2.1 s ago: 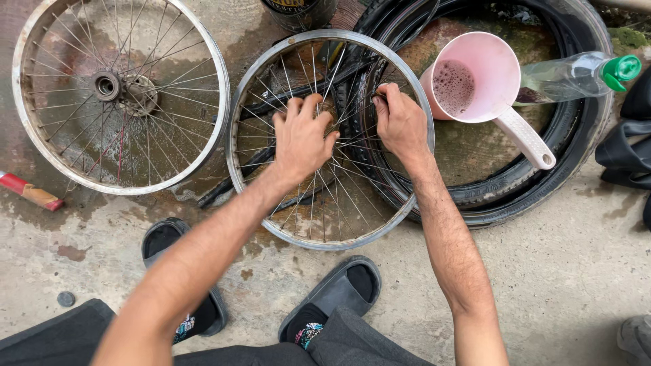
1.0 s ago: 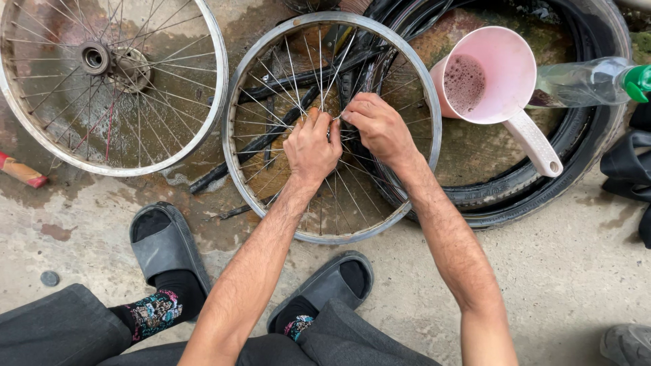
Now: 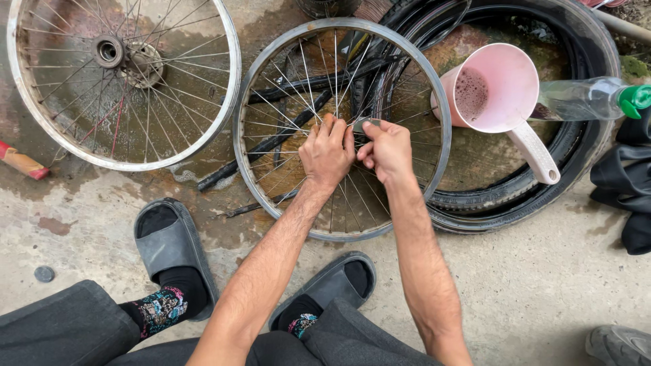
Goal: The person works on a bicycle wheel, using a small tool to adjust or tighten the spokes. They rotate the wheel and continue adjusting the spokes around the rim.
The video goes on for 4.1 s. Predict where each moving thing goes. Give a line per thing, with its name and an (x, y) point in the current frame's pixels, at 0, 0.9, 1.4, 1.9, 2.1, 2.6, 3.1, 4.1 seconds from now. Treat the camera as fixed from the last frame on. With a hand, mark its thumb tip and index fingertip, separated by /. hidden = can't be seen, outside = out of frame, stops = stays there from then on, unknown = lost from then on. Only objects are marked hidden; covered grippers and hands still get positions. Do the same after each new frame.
small grey piece of sandpaper: (364, 125) (396, 108) (411, 103) (410, 109) (407, 108) (416, 102) (416, 103) (400, 101)
right hand: (365, 123)/(360, 128) (398, 111)/(390, 107) (416, 104)/(411, 98) (417, 106)/(412, 102) (422, 105)/(422, 95) (415, 102)/(407, 96) (420, 106)/(416, 99) (400, 113)/(396, 105)

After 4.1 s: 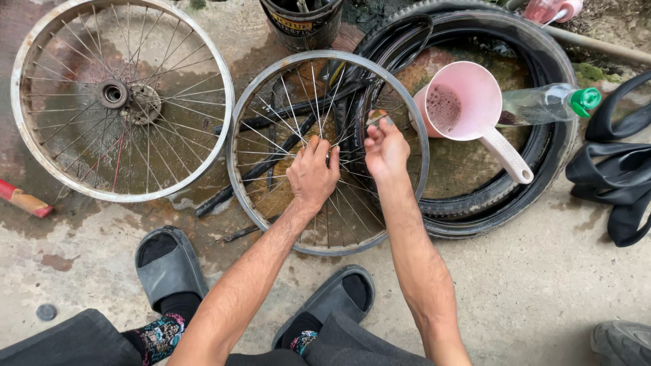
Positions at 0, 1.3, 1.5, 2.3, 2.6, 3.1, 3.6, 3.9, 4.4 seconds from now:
grey-rimmed spoked bicycle wheel: (327, 154) (351, 152) (354, 149) (334, 162) (329, 157) (319, 143) stops
left hand: (336, 150)/(326, 151) (381, 117)/(381, 101) (403, 99)/(402, 89) (343, 148)/(337, 124) (344, 144)/(335, 136) (337, 133)/(330, 129) stops
right hand: (378, 130)/(373, 123) (436, 116)/(432, 109) (433, 116)/(429, 107) (397, 127)/(392, 103) (386, 142)/(366, 118) (376, 127)/(368, 102) (381, 119)/(384, 99) (361, 132)/(353, 111) (382, 130)/(369, 107)

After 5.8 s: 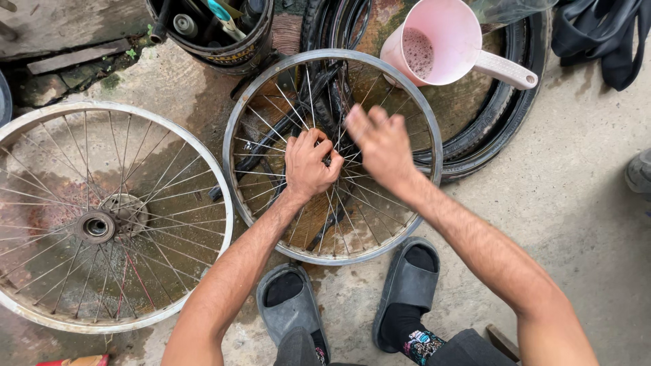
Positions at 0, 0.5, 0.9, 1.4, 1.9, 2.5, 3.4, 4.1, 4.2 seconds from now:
small grey piece of sandpaper: hidden hidden hidden hidden hidden (376, 87) (371, 99) (357, 117) (359, 111)
left hand: (332, 153)/(328, 153) (333, 153)/(329, 151) (336, 152)/(336, 132) (339, 155)/(335, 140) (338, 151)/(331, 151) (335, 153)/(327, 156) stops
right hand: (373, 131)/(356, 110) (366, 141)/(348, 123) (373, 133)/(359, 111) (367, 142)/(356, 120) (356, 142)/(350, 124) (384, 86)/(377, 79) (379, 88)/(374, 86) (356, 116)/(357, 110) (359, 110)/(360, 106)

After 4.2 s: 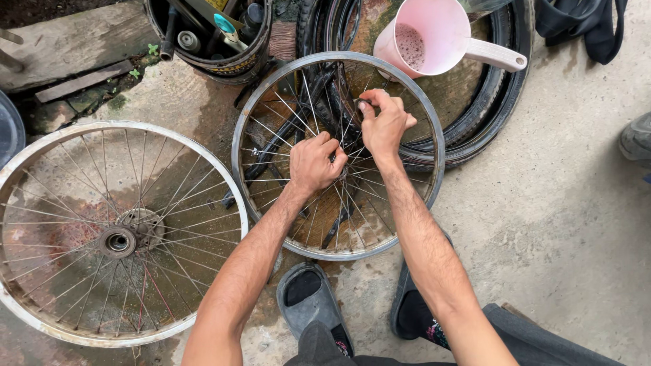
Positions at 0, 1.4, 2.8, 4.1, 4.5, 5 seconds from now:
small grey piece of sandpaper: (361, 106) (374, 96) (371, 95) (368, 104) (358, 124) (354, 105)
right hand: (361, 105)/(362, 101) (368, 90)/(366, 88) (365, 90)/(362, 85) (358, 105)/(357, 101) (349, 120)/(349, 119) (356, 103)/(355, 100)

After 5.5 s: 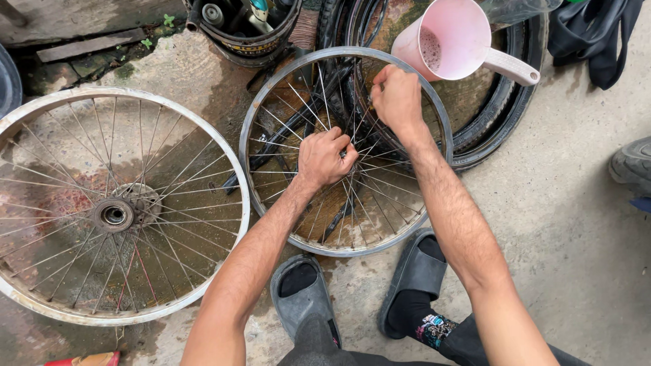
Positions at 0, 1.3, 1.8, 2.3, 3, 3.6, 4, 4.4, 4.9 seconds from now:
grey-rimmed spoked bicycle wheel: (345, 153) (347, 153) (357, 155) (369, 169) (377, 175) (384, 180) (366, 184) (355, 182) (350, 183)
small grey piece of sandpaper: hidden hidden (470, 61) (469, 49) (453, 68) (437, 86) (352, 153) (346, 147) (348, 152)
left hand: (349, 147)/(340, 151) (349, 144)/(342, 150) (369, 128)/(357, 116) (368, 143)/(348, 136) (387, 160)/(374, 165) (387, 158)/(380, 167) (367, 170)/(357, 176) (358, 171)/(348, 173) (356, 172)/(348, 176)
right hand: (373, 88)/(376, 87) (384, 74)/(386, 71) (474, 74)/(463, 54) (479, 51)/(470, 44) (422, 63)/(413, 61) (440, 97)/(426, 90) (349, 152)/(347, 150) (339, 147)/(337, 145) (333, 145)/(335, 145)

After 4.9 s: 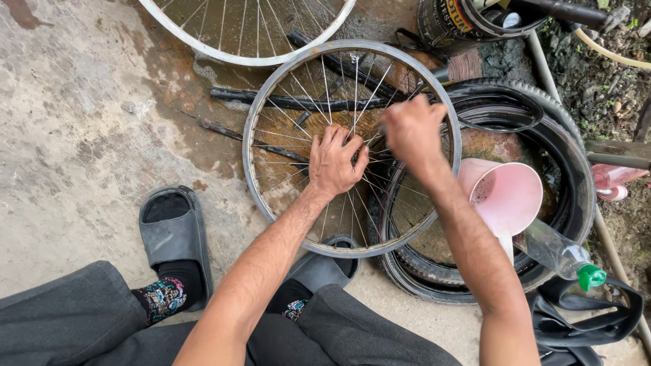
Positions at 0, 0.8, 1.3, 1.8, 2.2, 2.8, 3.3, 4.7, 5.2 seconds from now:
small grey piece of sandpaper: (381, 137) (371, 145) (383, 134) (383, 129) (383, 125) (402, 106) (387, 128) hidden hidden
right hand: (386, 118)/(386, 121) (374, 130)/(378, 132) (385, 124)/(387, 124) (403, 104)/(406, 108) (388, 116)/(390, 121) (390, 112)/(396, 108) (388, 123)/(388, 122) (397, 127)/(379, 131) (408, 117)/(394, 115)

